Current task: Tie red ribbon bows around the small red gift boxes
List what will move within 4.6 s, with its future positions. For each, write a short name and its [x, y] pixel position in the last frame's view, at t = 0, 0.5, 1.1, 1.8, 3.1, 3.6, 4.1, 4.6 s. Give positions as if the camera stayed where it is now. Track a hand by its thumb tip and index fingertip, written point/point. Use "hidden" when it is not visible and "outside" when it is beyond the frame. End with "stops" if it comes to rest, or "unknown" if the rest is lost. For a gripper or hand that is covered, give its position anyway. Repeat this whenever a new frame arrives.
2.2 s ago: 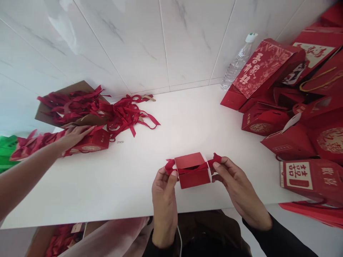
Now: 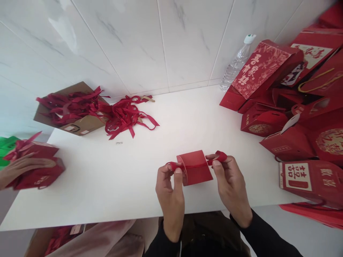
small red gift box: [194, 168] [199, 169] [200, 173] [201, 172] [198, 169] [197, 168] [199, 167] [200, 174]
red satin ribbon: [196, 165] [204, 158] [192, 157] [198, 161] [198, 162] [196, 162] [196, 163] [196, 169]
left hand: [178, 168]/[176, 167] [189, 160]/[189, 160] [195, 158]/[200, 168] [192, 164]/[199, 164] [179, 169]/[184, 164] [162, 154]/[164, 155] [187, 164]/[190, 158] [183, 169]/[187, 166]
right hand: [214, 159]/[209, 158] [208, 159]/[204, 161] [199, 162]/[191, 160] [203, 157]/[195, 161] [221, 160]/[231, 170] [218, 159]/[222, 167] [217, 159]/[214, 170] [218, 157]/[218, 165]

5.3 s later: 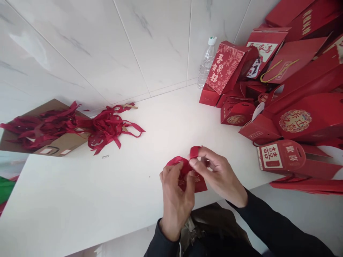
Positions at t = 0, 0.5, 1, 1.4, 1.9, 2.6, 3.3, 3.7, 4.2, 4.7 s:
red satin ribbon: [186, 162] [181, 166] [184, 168] [184, 167] [183, 167] [183, 167] [186, 168] [188, 169] [187, 173] [189, 172]
left hand: [187, 171]/[188, 171] [186, 171]/[188, 176] [169, 169]/[173, 172] [181, 171]/[185, 175] [179, 168]/[183, 168] [184, 168]/[191, 169] [184, 163]/[191, 160] [187, 165]/[194, 164] [184, 168]/[195, 164] [184, 173]/[190, 166]
right hand: [189, 160]/[190, 164] [186, 169]/[181, 162] [195, 159]/[196, 156] [189, 167]/[182, 168] [193, 162]/[189, 163] [189, 168]/[183, 169] [191, 162]/[188, 164] [192, 159]/[192, 161] [192, 175]/[193, 178] [194, 171]/[187, 165]

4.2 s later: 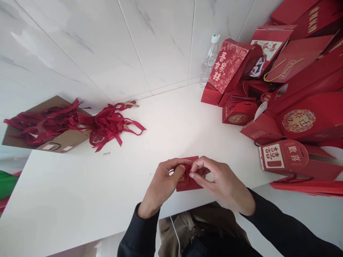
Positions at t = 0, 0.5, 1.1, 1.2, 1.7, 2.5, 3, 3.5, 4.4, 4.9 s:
left hand: [185, 166]/[196, 162] [185, 171]/[191, 164] [185, 169]/[191, 167] [185, 170]/[192, 168] [182, 172]/[185, 173] [178, 184]/[182, 184] [178, 187]/[181, 183] [179, 178]/[183, 173] stops
right hand: [193, 173]/[194, 176] [195, 169]/[188, 163] [190, 165]/[182, 162] [191, 163]/[182, 164] [193, 162]/[193, 166] [201, 154]/[200, 158] [202, 154]/[200, 157] [193, 185]/[189, 188] [194, 170]/[187, 167] [200, 163]/[191, 156]

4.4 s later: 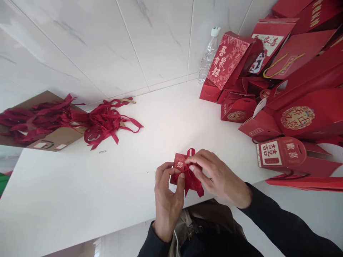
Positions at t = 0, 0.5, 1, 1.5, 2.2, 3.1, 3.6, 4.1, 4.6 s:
small red gift box: [186, 171] [187, 172] [187, 173] [186, 178] [189, 179] [190, 181] [190, 182] [190, 182] [191, 180]
red satin ribbon: [189, 173] [189, 171] [188, 170] [189, 175] [190, 176] [188, 180] [191, 180] [191, 180] [195, 175]
left hand: [180, 174]/[181, 172] [179, 175]/[180, 171] [179, 177]/[181, 176] [178, 178]/[178, 177] [177, 179]/[178, 179] [178, 188]/[177, 182] [177, 190]/[179, 192] [176, 191]/[178, 190] [187, 181]/[190, 175]
right hand: [192, 167]/[186, 165] [199, 160]/[189, 154] [194, 155]/[194, 158] [198, 174]/[193, 169] [195, 169]/[187, 157] [196, 164]/[195, 167] [194, 163]/[196, 169] [194, 163]/[195, 168] [209, 173]/[204, 165]

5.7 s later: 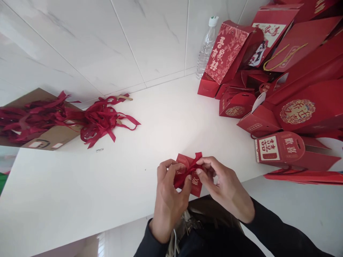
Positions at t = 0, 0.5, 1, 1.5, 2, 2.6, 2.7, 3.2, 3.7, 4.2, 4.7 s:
red satin ribbon: [191, 169] [190, 173] [192, 174] [193, 177] [192, 175] [194, 175] [193, 175] [193, 174] [196, 171] stops
left hand: [184, 176]/[186, 170] [181, 184]/[180, 175] [184, 184]/[183, 185] [185, 176]/[185, 182] [186, 178]/[187, 177] [188, 177]/[193, 175] [189, 177]/[193, 175] [187, 181]/[186, 169] [190, 180]/[192, 172] [189, 177]/[192, 171] [190, 175]/[195, 174]
right hand: [198, 169]/[198, 167] [200, 160]/[196, 158] [199, 153]/[194, 156] [196, 155]/[193, 164] [198, 158]/[193, 165] [200, 158]/[196, 166] [200, 159]/[197, 166] [201, 154]/[196, 159] [207, 170]/[205, 171] [214, 158]/[208, 154] [203, 156]/[199, 153]

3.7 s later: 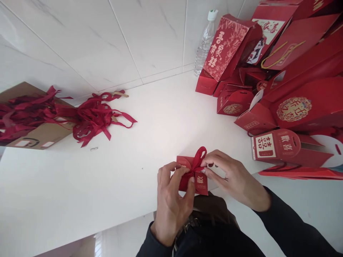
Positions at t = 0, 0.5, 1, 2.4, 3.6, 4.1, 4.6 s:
left hand: [188, 178]/[190, 170] [187, 176]/[190, 169] [188, 173]/[193, 172] [175, 179]/[175, 183] [172, 160]/[180, 173] [172, 162]/[180, 171] [167, 168]/[174, 172]
right hand: [205, 168]/[203, 169] [212, 156]/[206, 152] [201, 154]/[197, 151] [205, 169]/[201, 166] [191, 183]/[187, 181] [190, 180]/[185, 182] [207, 182]/[202, 177]

